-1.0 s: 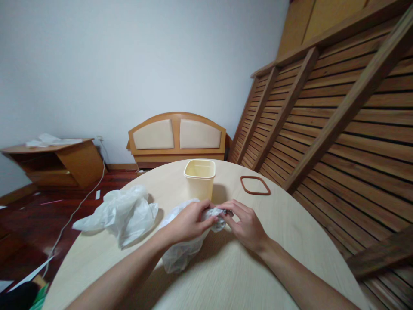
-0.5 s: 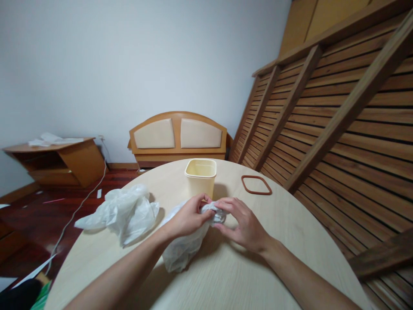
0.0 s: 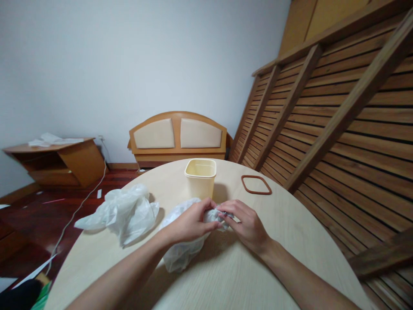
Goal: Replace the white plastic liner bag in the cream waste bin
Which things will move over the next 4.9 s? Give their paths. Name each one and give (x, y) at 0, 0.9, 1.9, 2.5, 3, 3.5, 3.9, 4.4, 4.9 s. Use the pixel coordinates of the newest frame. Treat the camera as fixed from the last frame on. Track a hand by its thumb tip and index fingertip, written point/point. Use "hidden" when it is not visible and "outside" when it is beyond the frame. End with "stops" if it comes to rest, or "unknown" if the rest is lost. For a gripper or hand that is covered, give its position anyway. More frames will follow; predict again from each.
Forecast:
left hand: (221, 224)/(217, 215) (219, 208)/(215, 205) (215, 209)/(221, 202) (212, 214)/(217, 215) (216, 213)/(218, 212) (219, 217)/(219, 220) (219, 209)/(216, 205) (218, 214)/(218, 198) (219, 213)/(217, 210)
right hand: (221, 215)/(217, 211) (218, 211)/(223, 193) (222, 213)/(221, 216) (221, 211)/(216, 210) (223, 210)/(217, 208) (223, 210)/(222, 211) (224, 208)/(218, 205) (220, 214)/(216, 207) (219, 214)/(216, 214)

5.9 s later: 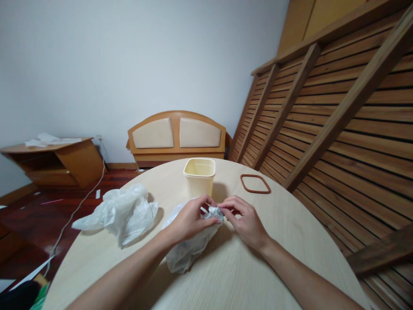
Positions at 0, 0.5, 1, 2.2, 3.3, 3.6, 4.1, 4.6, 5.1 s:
knotted filled white plastic bag: (188, 243) (189, 238) (201, 240) (270, 207) (278, 210) stops
empty white plastic liner bag: (125, 214) (125, 214) (125, 214) (125, 214) (125, 214) (125, 214) (131, 210) (181, 229) (197, 225)
left hand: (221, 220)/(215, 210) (202, 227)/(205, 203) (201, 251)/(207, 199) (206, 239)/(210, 222) (205, 237)/(210, 223) (182, 213)/(184, 206) (171, 213)/(174, 214) (186, 217)/(190, 209) (200, 254)/(199, 234)
right hand: (220, 208)/(217, 208) (219, 221)/(214, 217) (204, 269)/(202, 207) (257, 204)/(262, 188) (214, 214)/(212, 207) (216, 213)/(213, 206) (216, 216)/(211, 210) (215, 231)/(207, 234) (228, 195)/(226, 194)

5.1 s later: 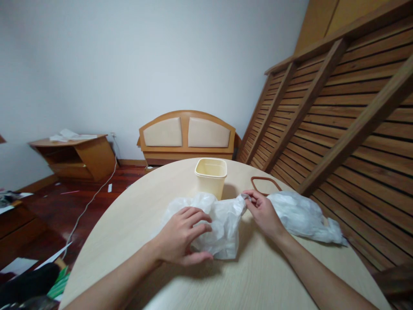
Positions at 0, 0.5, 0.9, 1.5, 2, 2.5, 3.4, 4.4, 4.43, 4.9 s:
empty white plastic liner bag: (212, 226) (224, 226) (217, 224) (219, 233) (215, 228) (213, 229) (214, 228) (216, 218) (216, 219) (217, 225)
left hand: (212, 255)/(211, 235) (202, 233)/(206, 219) (200, 236)/(204, 230) (209, 230)/(208, 213) (197, 207)/(196, 209) (194, 202)/(195, 204) (207, 226)/(206, 211) (182, 205)/(185, 192) (184, 206)/(186, 192) (202, 219)/(205, 206)
right hand: (241, 197)/(239, 197) (261, 192)/(255, 190) (216, 256)/(221, 240) (241, 207)/(233, 209) (241, 207)/(233, 206) (230, 218)/(227, 212) (226, 224)/(225, 211) (304, 188)/(256, 196) (295, 188)/(252, 198) (218, 240)/(216, 211)

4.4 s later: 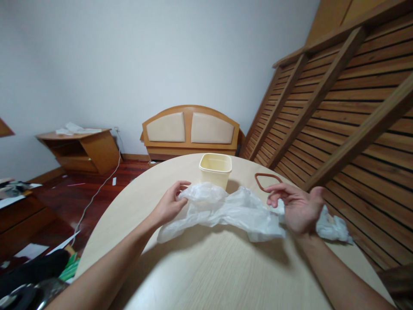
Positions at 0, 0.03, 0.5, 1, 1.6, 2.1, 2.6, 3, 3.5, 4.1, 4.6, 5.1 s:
empty white plastic liner bag: (223, 212) (223, 213) (223, 219) (220, 219) (218, 220) (223, 234) (238, 235) (236, 237) (230, 241) (224, 216) (225, 227) (224, 237)
left hand: (189, 199)/(191, 186) (190, 199)/(192, 186) (208, 213)/(211, 200) (200, 207)/(205, 207) (184, 181)/(181, 179) (225, 245)/(217, 233) (221, 235)/(217, 217) (226, 244)/(220, 230) (220, 232)/(212, 230) (189, 196)/(193, 197) (202, 201)/(201, 203) (219, 223)/(207, 224)
right hand: (318, 183)/(265, 191) (308, 184)/(261, 193) (224, 234)/(222, 206) (227, 237)/(225, 195) (241, 222)/(239, 194) (227, 229)/(218, 214) (251, 197)/(250, 199) (243, 206)/(239, 203) (231, 231)/(226, 196) (238, 223)/(235, 197) (233, 213)/(237, 208) (227, 221)/(222, 214)

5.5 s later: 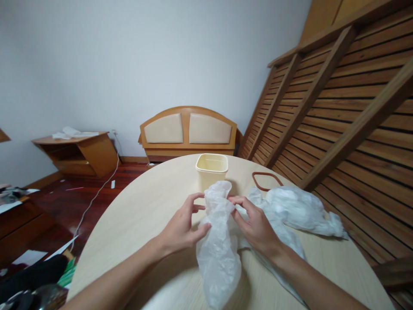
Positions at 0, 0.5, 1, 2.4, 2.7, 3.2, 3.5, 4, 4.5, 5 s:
empty white plastic liner bag: (223, 233) (218, 229) (227, 215) (230, 213) (241, 203) (263, 167) (258, 163) (267, 180) (264, 213) (257, 216)
cream waste bin: (212, 170) (212, 170) (212, 170) (212, 170) (212, 170) (212, 170) (214, 175) (229, 182) (234, 175) (231, 172)
left hand: (207, 225)/(205, 198) (198, 207)/(200, 208) (194, 213)/(200, 190) (181, 213)/(186, 210) (198, 217)/(201, 192) (214, 169)/(213, 158) (211, 173)/(212, 177) (224, 183)/(223, 183) (233, 199)/(231, 199) (223, 192)/(228, 188)
right hand: (232, 208)/(227, 206) (221, 229)/(218, 208) (220, 233)/(208, 204) (239, 221)/(224, 206) (242, 200)/(234, 192) (262, 147)/(259, 137) (260, 142)/(260, 134) (258, 158)/(251, 152) (237, 186)/(226, 177) (245, 178)/(239, 173)

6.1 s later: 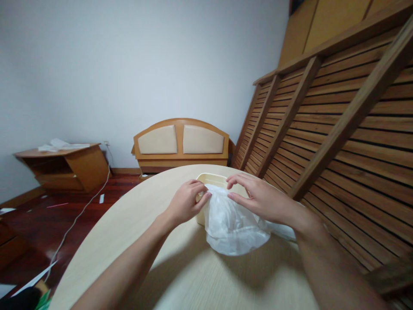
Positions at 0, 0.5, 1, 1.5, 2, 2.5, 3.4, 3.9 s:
empty white plastic liner bag: (231, 222) (220, 211) (223, 205) (225, 206) (219, 211) (213, 204) (217, 207) (217, 218)
left hand: (211, 193)/(209, 198) (205, 191)/(207, 196) (226, 208)/(215, 185) (234, 218)/(221, 198) (206, 189)/(207, 193) (199, 175)/(198, 182) (199, 184)/(199, 184) (199, 180)/(193, 182)
right hand: (229, 194)/(226, 191) (232, 220)/(233, 219) (233, 184)/(230, 185) (229, 184)/(229, 188) (224, 193)/(221, 190) (233, 209)/(231, 209) (225, 177)/(227, 182) (226, 179)/(228, 183)

